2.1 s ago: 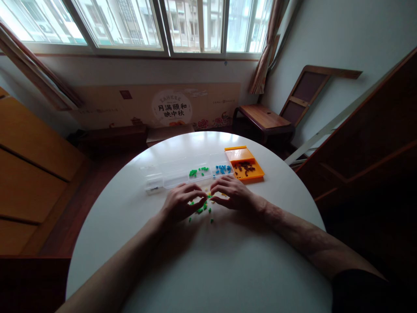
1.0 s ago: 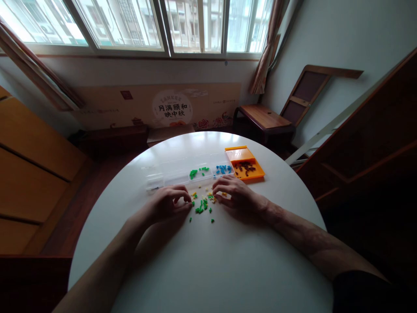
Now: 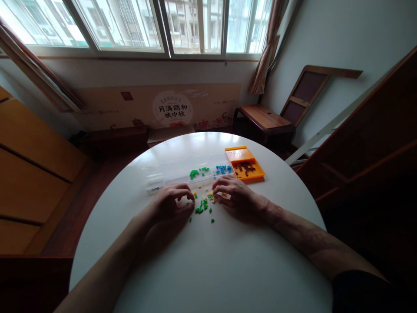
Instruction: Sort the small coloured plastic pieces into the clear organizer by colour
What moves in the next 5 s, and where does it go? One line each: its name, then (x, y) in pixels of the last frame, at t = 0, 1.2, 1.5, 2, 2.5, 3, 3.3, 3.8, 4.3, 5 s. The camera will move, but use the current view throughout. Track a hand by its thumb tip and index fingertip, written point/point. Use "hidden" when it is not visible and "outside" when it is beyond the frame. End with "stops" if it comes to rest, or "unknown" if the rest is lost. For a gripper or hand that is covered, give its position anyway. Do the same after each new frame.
left hand: (192, 204)/(193, 203) (192, 177)/(194, 174) (195, 197)/(195, 200) (196, 207)/(196, 209) (195, 195)/(195, 196) (192, 179)/(192, 179) (198, 207)/(197, 206) (198, 204)/(199, 206) (189, 179)/(190, 178) (198, 210)/(198, 213)

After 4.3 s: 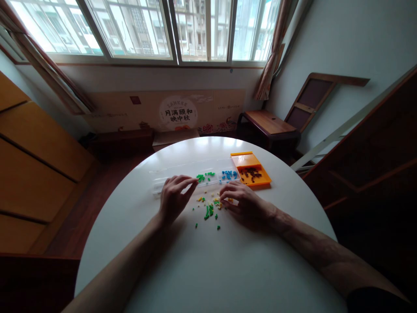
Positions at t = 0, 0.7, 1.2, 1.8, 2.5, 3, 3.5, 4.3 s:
small green plastic piece: hidden hidden hidden hidden hidden (205, 206) (200, 178) hidden
left hand: (197, 183)/(198, 182) (206, 215)/(205, 218) (204, 202)/(201, 204) (199, 192)/(197, 192) (205, 206)/(203, 206) (206, 210)/(204, 213) (199, 180)/(198, 180) (209, 215)/(209, 216)
right hand: (223, 202)/(222, 204) (222, 202)/(223, 204) (222, 202)/(222, 204) (223, 202)/(223, 204) (224, 202)/(224, 204) (223, 203)/(223, 204) (223, 204)/(223, 206) (218, 217)/(215, 215)

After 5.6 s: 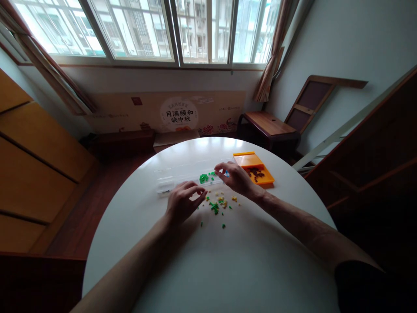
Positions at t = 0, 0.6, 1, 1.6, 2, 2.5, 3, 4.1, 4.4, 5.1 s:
small green plastic piece: (201, 224) (201, 224) (201, 224) (203, 218) (206, 216) (201, 189) (200, 179) hidden hidden hidden
small green plastic block: (223, 226) (223, 226) (223, 226) (223, 226) (223, 226) (223, 226) (223, 217) (223, 213) (223, 207) (217, 174)
small green plastic piece: (206, 192) (201, 179) hidden hidden hidden hidden hidden hidden hidden hidden
small green plastic piece: hidden hidden (231, 204) (224, 188) (216, 174) hidden hidden hidden hidden hidden
left hand: (206, 191)/(205, 193) (201, 179)/(201, 181) (207, 212)/(204, 210) (203, 219)/(202, 220) (204, 219)/(206, 221) (201, 189)/(201, 191) (201, 179)/(201, 182) (204, 179)/(203, 180) (203, 179)/(204, 180) (207, 207)/(208, 205)
right hand: (217, 172)/(215, 172) (234, 184)/(231, 185) (234, 208)/(233, 205) (226, 189)/(227, 191) (216, 175)/(216, 176) (227, 232)/(225, 223) (226, 219)/(225, 221) (227, 216)/(224, 216) (227, 209)/(226, 211) (220, 177)/(217, 178)

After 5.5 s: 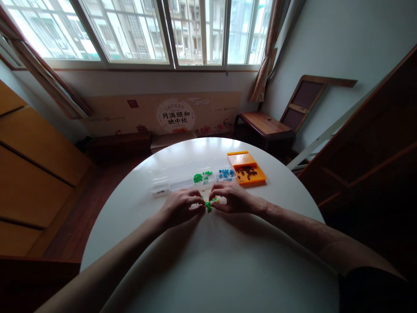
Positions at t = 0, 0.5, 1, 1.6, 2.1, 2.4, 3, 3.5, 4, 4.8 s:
left hand: (204, 206)/(204, 206) (201, 203)/(201, 204) (197, 177)/(198, 178) (200, 198)/(202, 196) (198, 198)/(200, 197) (197, 194)/(197, 194) (196, 175)/(196, 175) (201, 202)/(200, 202) (204, 209)/(204, 209) (201, 183)/(200, 184)
right hand: (212, 206)/(212, 202) (212, 202)/(211, 204) (215, 190)/(215, 192) (210, 182)/(207, 182) (207, 199)/(205, 198) (208, 198)/(209, 198) (209, 176)/(211, 177) (215, 192)/(215, 191) (218, 199)/(217, 199) (218, 200)/(217, 200)

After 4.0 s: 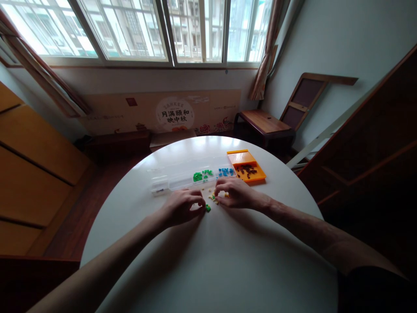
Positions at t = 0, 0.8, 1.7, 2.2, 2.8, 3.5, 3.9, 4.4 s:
left hand: (203, 208)/(203, 208) (200, 182)/(199, 183) (199, 187)/(198, 189) (197, 175)/(197, 177) (205, 211)/(206, 209) (197, 182)/(196, 183) (197, 180)/(197, 180) (208, 211)/(205, 208)
right hand: (217, 197)/(217, 198) (217, 199)/(216, 199) (215, 186)/(214, 187) (218, 198)/(216, 199) (213, 197)/(214, 197) (215, 183)/(215, 184) (209, 175)/(207, 172) (216, 197)/(214, 197)

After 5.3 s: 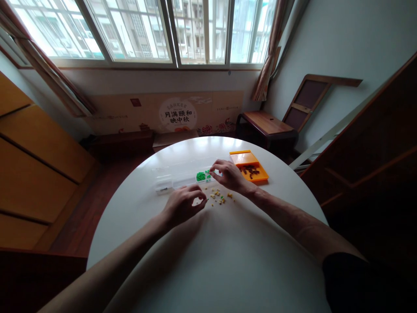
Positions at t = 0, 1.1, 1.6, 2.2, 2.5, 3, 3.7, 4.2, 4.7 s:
small yellow plastic piece: hidden hidden (201, 195) (201, 195) (201, 195) (199, 193) (191, 188) hidden hidden
small yellow plastic piece: (230, 196) (230, 196) (230, 196) (230, 196) (229, 195) (225, 196) (221, 200) (203, 183) hidden
left hand: (204, 199)/(204, 201) (203, 192)/(202, 194) (197, 198)/(197, 197) (199, 196)/(199, 194) (200, 195)/(200, 196) (198, 193)/(199, 194) (190, 189)/(190, 191) (180, 193)/(180, 195) (185, 203)/(186, 203)
right hand: (210, 173)/(210, 174) (222, 196)/(221, 198) (211, 171)/(211, 172) (230, 190)/(229, 190) (232, 195)/(231, 194) (227, 198)/(224, 199) (223, 200)/(222, 202) (205, 186)/(204, 186) (204, 182)/(202, 183)

